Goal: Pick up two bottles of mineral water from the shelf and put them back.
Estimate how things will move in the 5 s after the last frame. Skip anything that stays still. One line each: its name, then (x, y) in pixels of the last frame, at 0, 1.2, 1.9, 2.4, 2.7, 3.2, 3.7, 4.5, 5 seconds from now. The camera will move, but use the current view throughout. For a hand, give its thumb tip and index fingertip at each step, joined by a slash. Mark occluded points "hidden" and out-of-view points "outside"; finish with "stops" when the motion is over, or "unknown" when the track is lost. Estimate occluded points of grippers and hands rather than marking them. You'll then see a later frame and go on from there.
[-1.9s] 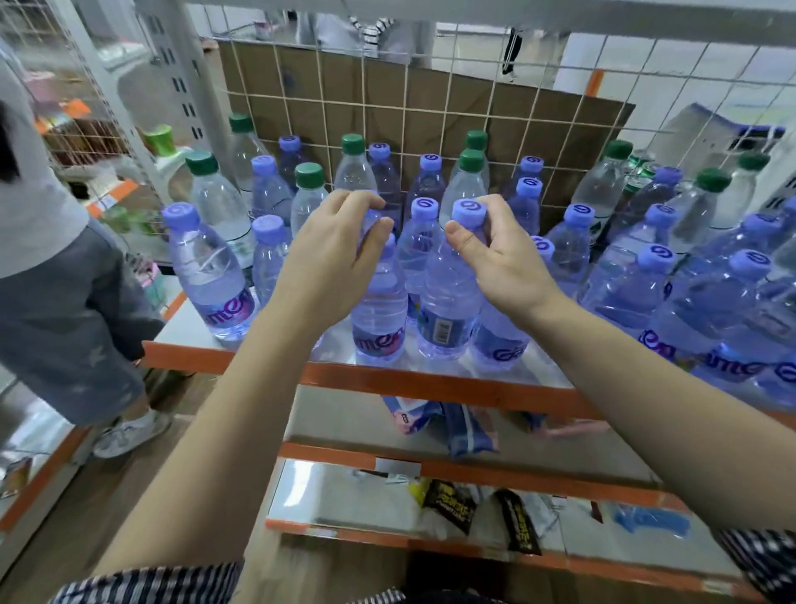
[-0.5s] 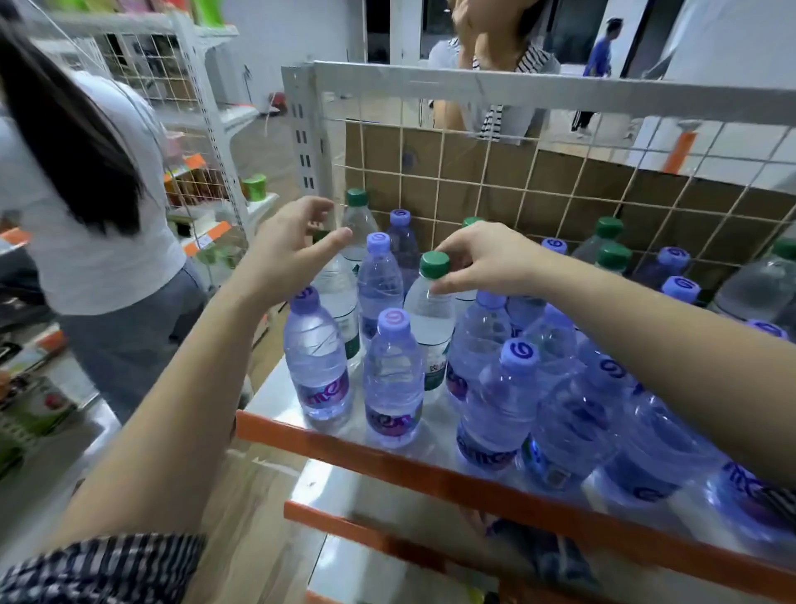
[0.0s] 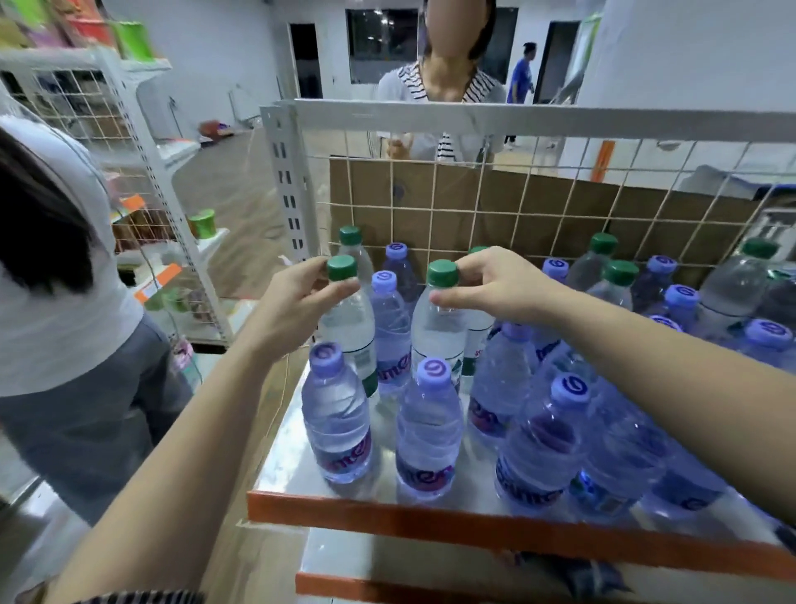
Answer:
green-capped water bottle: (348, 326) outside outside outside outside outside outside outside outside
green-capped water bottle: (439, 326) outside outside outside outside outside outside outside outside
left hand: (359, 282)/(358, 279) outside outside outside outside outside outside outside outside
right hand: (425, 298)/(434, 302) outside outside outside outside outside outside outside outside

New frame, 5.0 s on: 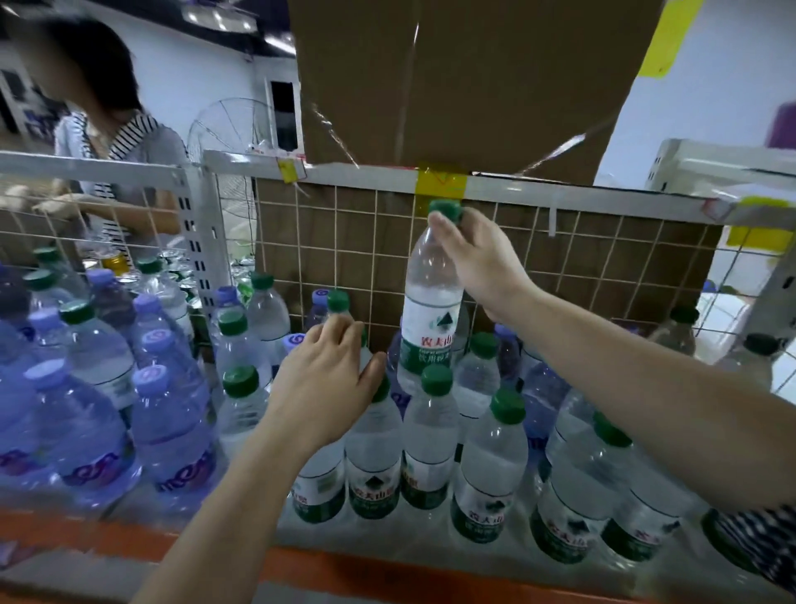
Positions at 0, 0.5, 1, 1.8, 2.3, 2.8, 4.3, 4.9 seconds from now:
green-capped water bottle: (433, 299) (408, 376) (410, 371) (410, 371) (410, 371) hidden hidden hidden
purple-capped Ganten water bottle: (294, 351) (294, 351) (294, 351) (297, 381) (294, 246) (341, 240) outside outside
purple-capped Ganten water bottle: (402, 345) (402, 345) (402, 345) (400, 324) (435, 223) (493, 232) outside outside
left hand: (385, 344)/(363, 331) (384, 347)/(358, 325) (338, 279)/(336, 263) (299, 366)/(280, 342) (309, 171)/(298, 180) (337, 77)/(350, 116) outside outside
right hand: (429, 212)/(425, 225) (392, 352)/(409, 350) (404, 301)/(405, 292) (404, 290)/(418, 277) (452, 134)/(447, 151) (524, 54)/(504, 86) outside outside

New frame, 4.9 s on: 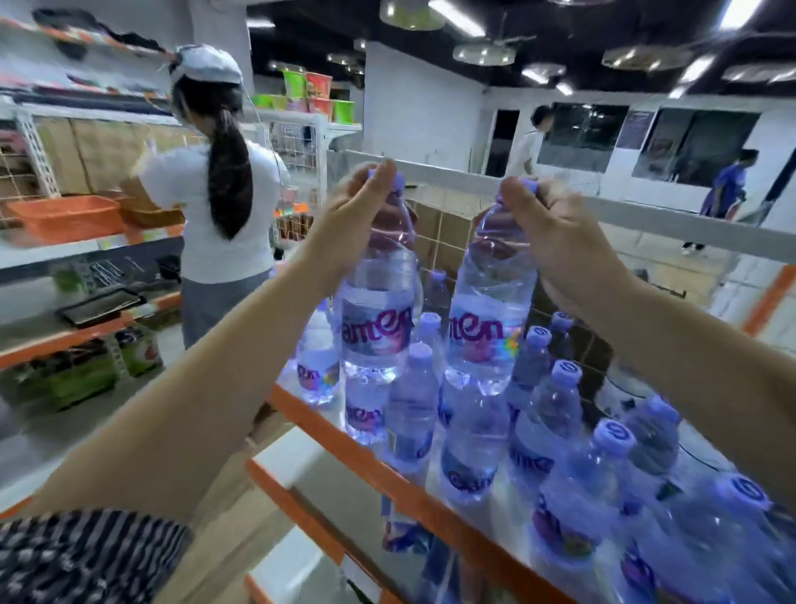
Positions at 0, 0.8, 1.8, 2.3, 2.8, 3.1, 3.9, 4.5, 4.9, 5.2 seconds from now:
purple-capped Ganten water bottle: (377, 280) (323, 259) (327, 310) (327, 310) (327, 310) (327, 310) hidden hidden hidden hidden
purple-capped Ganten water bottle: (493, 293) (356, 256) (350, 306) (350, 306) (350, 306) (350, 306) hidden hidden hidden hidden
green-capped water bottle: hidden hidden (346, 256) (348, 258) (345, 171) (372, 172) outside hidden hidden hidden
green-capped water bottle: hidden hidden (392, 290) (391, 281) (392, 184) (431, 181) outside hidden hidden hidden
left hand: (390, 164)/(399, 193) (320, 201)/(327, 213) (345, 240)/(342, 246) (357, 236)/(364, 244) (357, 123)/(361, 126) (389, 89)/(395, 113) outside unknown
right hand: (499, 180)/(499, 199) (359, 205)/(368, 215) (396, 262)/(419, 249) (398, 261)/(405, 267) (416, 131)/(427, 141) (483, 89)/(471, 121) outside unknown

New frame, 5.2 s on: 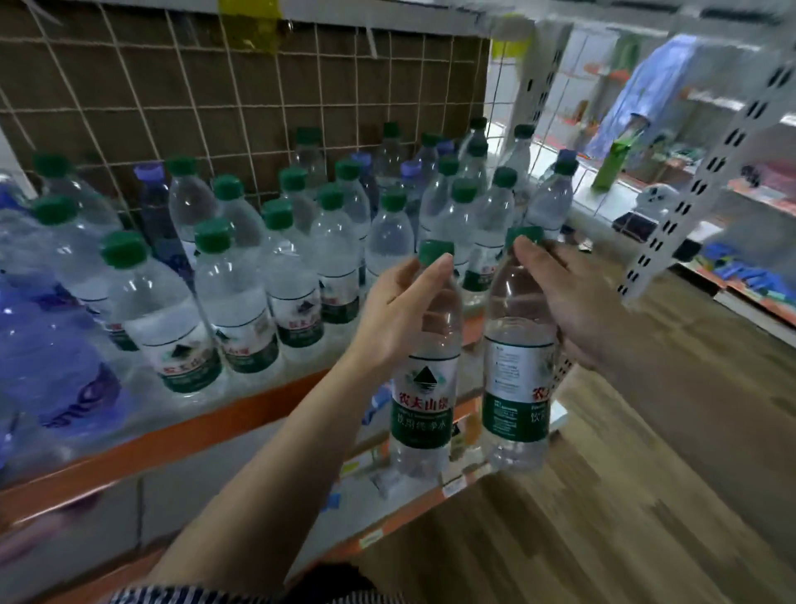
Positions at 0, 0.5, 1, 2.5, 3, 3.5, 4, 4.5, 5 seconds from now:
green-capped water bottle: (425, 364) (509, 268) (557, 230) (525, 229) (525, 229) (525, 229) (525, 229) hidden hidden
green-capped water bottle: (519, 352) (576, 268) (602, 214) (583, 213) (583, 213) (583, 213) (583, 213) hidden hidden
purple-capped Ganten water bottle: hidden (442, 158) (442, 158) (442, 158) (442, 162) (475, 101) outside (454, 209) hidden
purple-capped Ganten water bottle: hidden (574, 174) (574, 174) (574, 174) (567, 169) (603, 80) outside (489, 133) outside
left hand: (447, 261)/(454, 294) (534, 189)/(533, 208) (588, 167)/(582, 187) (517, 91)/(504, 95) (452, 157)/(442, 148) (491, 55)/(474, 55) outside outside/(389, 55) unknown
right hand: (516, 237)/(504, 257) (584, 187)/(572, 199) (613, 161)/(602, 169) (556, 158)/(554, 146) (550, 170)/(559, 169) (587, 45)/(592, 35) outside outside/(432, 2) outside

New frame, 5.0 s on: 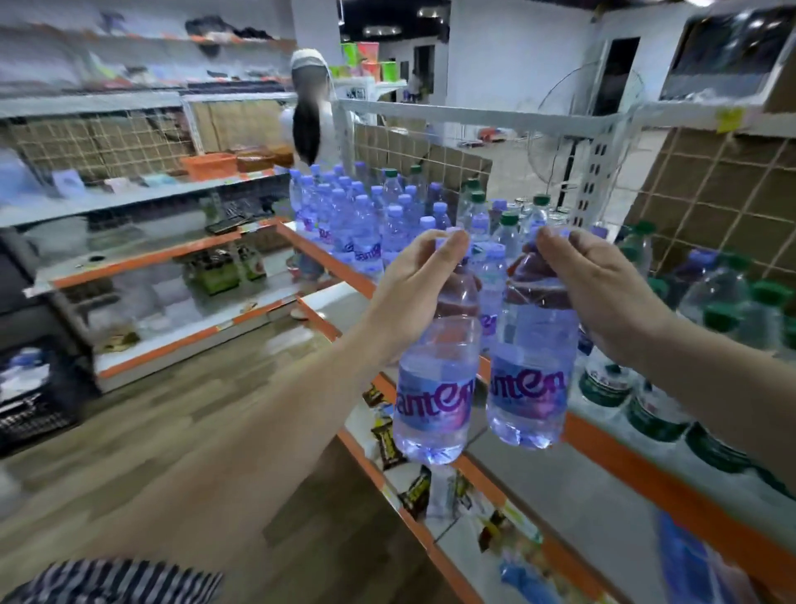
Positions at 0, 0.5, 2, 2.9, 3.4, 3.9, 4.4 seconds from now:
purple-capped Ganten water bottle: (439, 355) (381, 213) (424, 198) (445, 206) (445, 206) hidden hidden
purple-capped Ganten water bottle: (534, 342) (449, 215) (447, 211) (472, 199) (472, 199) hidden hidden
green-capped water bottle: hidden (471, 210) (471, 210) (469, 210) (454, 132) (428, 151) (481, 307)
green-capped water bottle: hidden hidden (461, 217) (460, 216) (452, 139) (428, 142) (479, 322)
left hand: (461, 233)/(464, 259) (395, 137)/(400, 155) (440, 186)/(443, 188) (476, 189)/(474, 192) (461, 84)/(465, 87) (440, 68)/(459, 97) (552, 218)/(562, 269)
right hand: (535, 225)/(519, 255) (452, 132)/(447, 152) (449, 189)/(464, 199) (467, 207)/(478, 207) (471, 106)/(482, 104) (463, 80)/(462, 92) (561, 243)/(556, 267)

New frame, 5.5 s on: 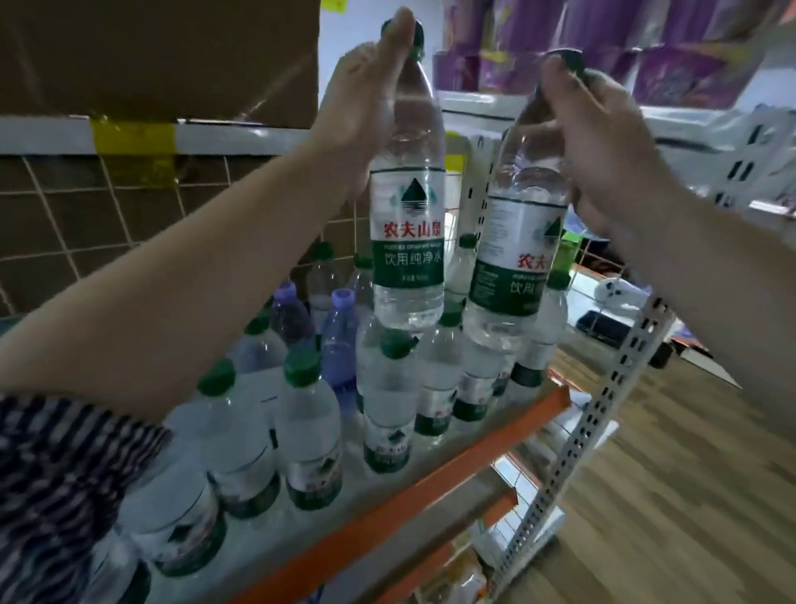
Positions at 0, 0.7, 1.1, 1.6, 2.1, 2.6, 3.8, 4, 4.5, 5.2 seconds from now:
green-capped water bottle: (408, 187) (430, 185) (419, 247) (417, 260) hidden hidden hidden hidden hidden hidden
green-capped water bottle: (522, 212) (468, 244) (456, 285) (460, 284) hidden hidden hidden hidden hidden hidden
purple-capped Ganten water bottle: (291, 318) (291, 318) (291, 318) (291, 318) (291, 318) (292, 327) (35, 468) outside hidden hidden
purple-capped Ganten water bottle: (340, 346) (340, 346) (340, 346) (340, 346) (340, 346) (338, 338) (227, 351) outside hidden hidden
left hand: (402, 22)/(423, 96) (430, 104)/(419, 124) (416, 222)/(412, 224) (405, 232)/(396, 234) (275, 265)/(270, 255) (295, 304)/(281, 296) outside unknown
right hand: (546, 63)/(531, 96) (453, 198)/(452, 197) (452, 266)/(442, 259) (442, 245)/(431, 240) (349, 298)/(332, 290) (342, 307)/(339, 295) (105, 129)/(92, 213) outside unknown

